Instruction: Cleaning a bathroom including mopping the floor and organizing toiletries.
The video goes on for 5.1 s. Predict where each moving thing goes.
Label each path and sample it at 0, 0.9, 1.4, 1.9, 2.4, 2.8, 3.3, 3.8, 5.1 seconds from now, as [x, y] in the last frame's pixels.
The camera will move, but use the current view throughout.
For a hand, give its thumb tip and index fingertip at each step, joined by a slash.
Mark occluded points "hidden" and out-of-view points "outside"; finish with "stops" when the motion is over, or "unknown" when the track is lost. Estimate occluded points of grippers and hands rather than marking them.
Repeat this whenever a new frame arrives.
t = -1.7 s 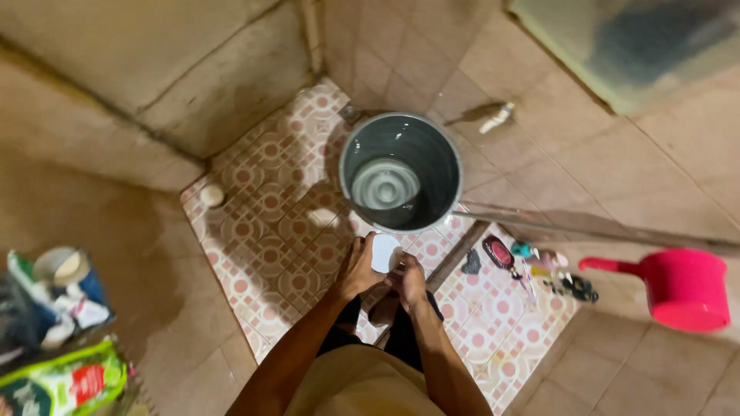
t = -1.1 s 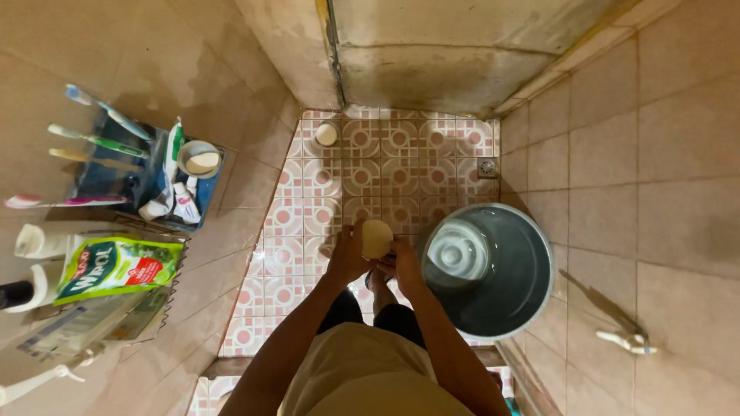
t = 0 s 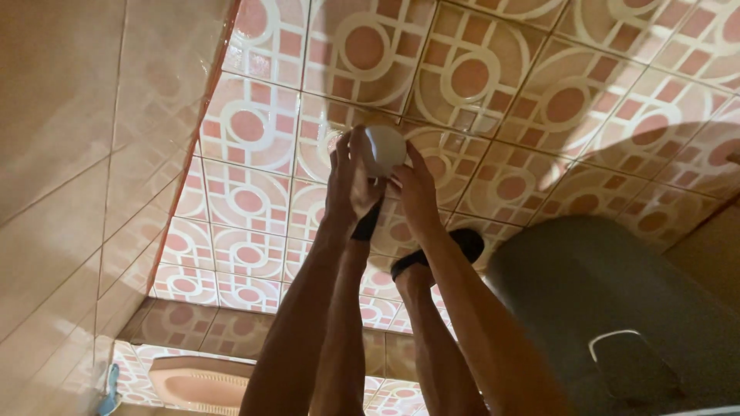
white-lidded jar: [383, 150] outside stops
left hand: [385, 177]/[357, 122] [425, 348]/[419, 313] outside unknown
right hand: [401, 165]/[405, 142] [503, 345]/[490, 338] outside unknown

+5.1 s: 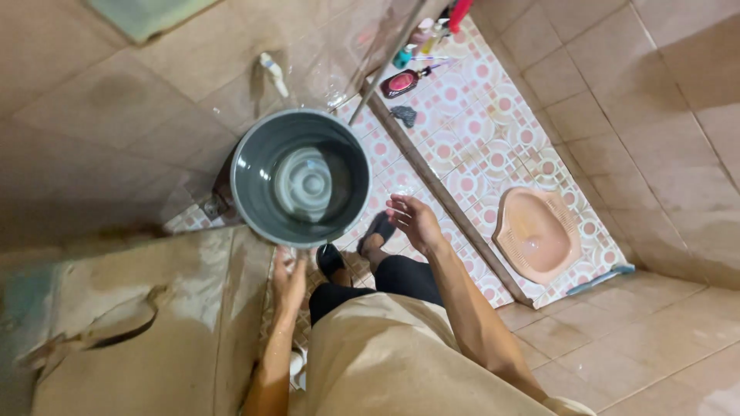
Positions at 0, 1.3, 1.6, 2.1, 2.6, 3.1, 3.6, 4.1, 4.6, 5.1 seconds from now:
green and cream door: [133, 329] [224, 191] stops
black-topped pump bottle: [464, 0] [464, 0] [464, 0] [464, 0] outside [499, 35] [496, 140] [436, 204] [406, 255] [385, 301]
left hand: [300, 258]/[277, 247] [492, 112]/[493, 105] [517, 56]/[517, 50] [486, 22]/[481, 23] [467, 4]/[457, 2] [497, 46]/[494, 47] [490, 145]/[486, 147] [436, 205]/[428, 207] [411, 245]/[405, 244] [390, 293]/[385, 296]
right hand: [406, 197]/[392, 197] [564, 97]/[548, 98] [581, 39]/[564, 41] [505, 7]/[496, 11] outside [503, 44]/[500, 38] [507, 130]/[495, 133] [447, 196]/[436, 198] [403, 247]/[401, 249] [375, 297]/[380, 297]

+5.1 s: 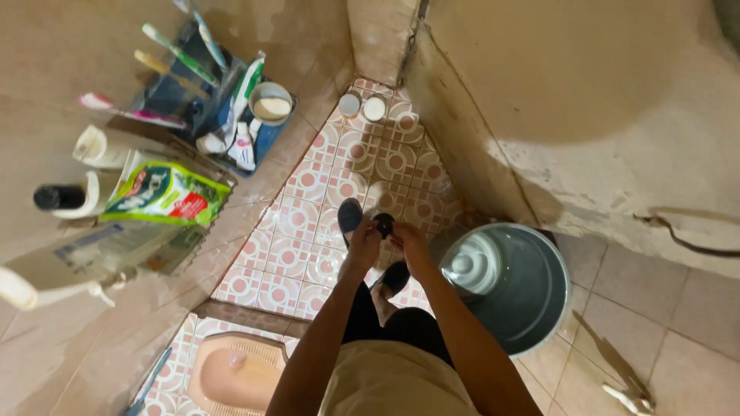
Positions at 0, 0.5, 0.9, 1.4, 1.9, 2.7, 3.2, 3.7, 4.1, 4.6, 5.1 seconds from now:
black-topped pump bottle: [383, 224] [359, 171] [341, 142] [341, 125] [341, 109] stops
left hand: [377, 231]/[378, 223] [351, 168]/[354, 163] [337, 137]/[337, 133] [340, 109]/[339, 102] [346, 164]/[345, 160] [424, 273]/[435, 273] [384, 405]/[388, 406] outside outside outside outside
right hand: [398, 224]/[391, 224] [365, 168]/[363, 168] [345, 140]/[344, 136] [341, 103]/[338, 103] [408, 142]/[401, 146] [456, 309]/[450, 290] outside outside outside outside outside

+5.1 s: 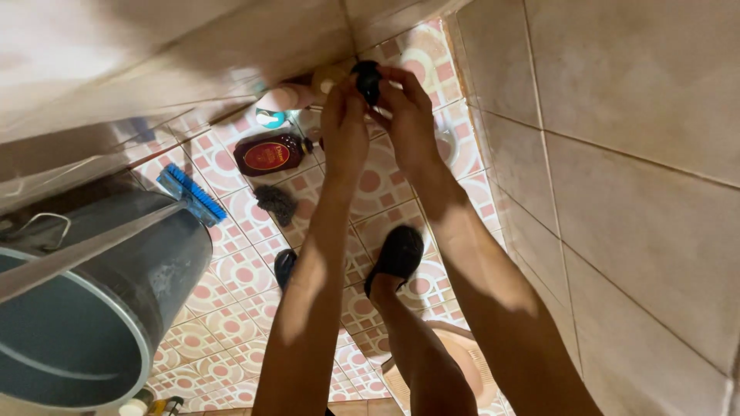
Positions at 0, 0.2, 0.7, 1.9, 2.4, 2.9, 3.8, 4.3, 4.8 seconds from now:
black pump bottle with gold collar: [367, 81] [374, 136] outside [343, 219] [332, 215] [280, 381] outside outside outside
yellow pump bottle: [328, 83] [328, 83] [328, 83] [328, 83] [339, 103] [337, 369] outside outside outside
left hand: [353, 95]/[357, 77] [367, 183]/[365, 161] outside [336, 249]/[336, 236] [320, 248]/[321, 237] outside outside outside outside
right hand: [382, 90]/[376, 74] [391, 178]/[388, 159] outside [344, 149]/[352, 125] [336, 127]/[345, 113] outside outside outside outside

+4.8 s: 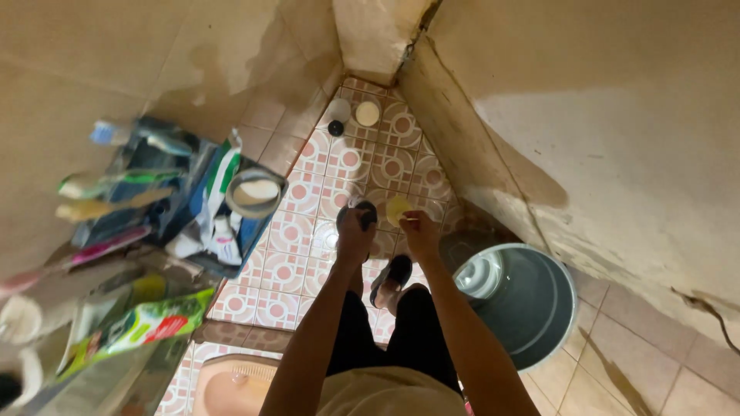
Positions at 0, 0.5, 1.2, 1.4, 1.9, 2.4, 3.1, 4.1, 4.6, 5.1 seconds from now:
black pump bottle with gold collar: [363, 215] [358, 144] [353, 125] [347, 129] [347, 129] [347, 129] [347, 129] hidden hidden hidden
yellow pump bottle: [399, 210] [377, 139] [372, 122] [373, 129] [373, 129] [373, 129] hidden hidden hidden hidden
left hand: [373, 223]/[363, 214] [364, 150]/[357, 145] [361, 130]/[353, 118] [361, 137]/[352, 121] [391, 180]/[389, 167] [485, 306]/[513, 301] outside outside outside outside
right hand: [401, 220]/[405, 215] [378, 150]/[380, 147] [369, 130]/[376, 123] [372, 139]/[377, 123] [406, 188]/[420, 164] [501, 333]/[528, 317] outside outside outside outside

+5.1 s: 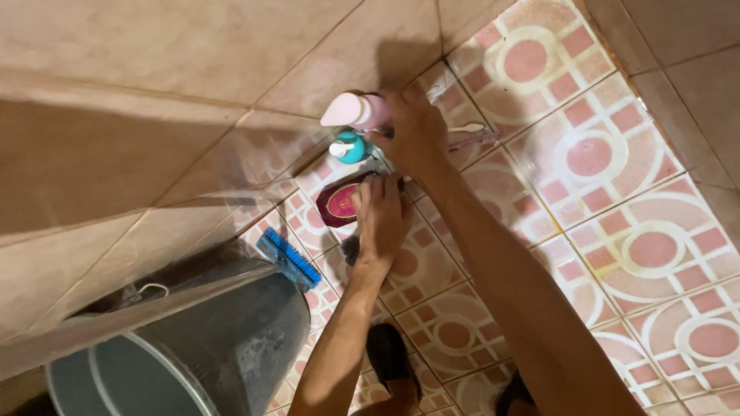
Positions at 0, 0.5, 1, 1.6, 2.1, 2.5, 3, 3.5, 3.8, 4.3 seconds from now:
maroon bottle with pink label: [348, 199] [352, 199] [323, 222] [313, 227] [315, 230] [313, 213] [326, 184] [328, 222] [340, 349] outside
pink pump bottle: [358, 111] [454, 134] [375, 202] [370, 214] [370, 214] [370, 214] [357, 209] [385, 222] [469, 350] outside
teal pump bottle: [348, 148] [348, 148] [348, 148] [348, 148] [348, 148] [348, 148] [349, 150] [353, 163] [383, 267] outside
pair of purple toothbrushes: [467, 136] [467, 136] [467, 136] [467, 136] [447, 170] [434, 163] [373, 221] [401, 257] outside hidden
left hand: [404, 193]/[399, 181] [388, 200]/[382, 181] [320, 228]/[308, 217] [334, 228]/[300, 213] [335, 230]/[309, 207] [333, 213]/[327, 187] [354, 200]/[336, 131] [349, 233]/[355, 185] [372, 382]/[378, 330] outside
right hand: [368, 138]/[378, 101] [442, 148]/[467, 121] [383, 215]/[398, 185] [421, 190]/[411, 161] [434, 170]/[435, 162] [432, 177]/[438, 165] [355, 230]/[361, 184] [385, 241]/[398, 197] outside/[531, 381] outside

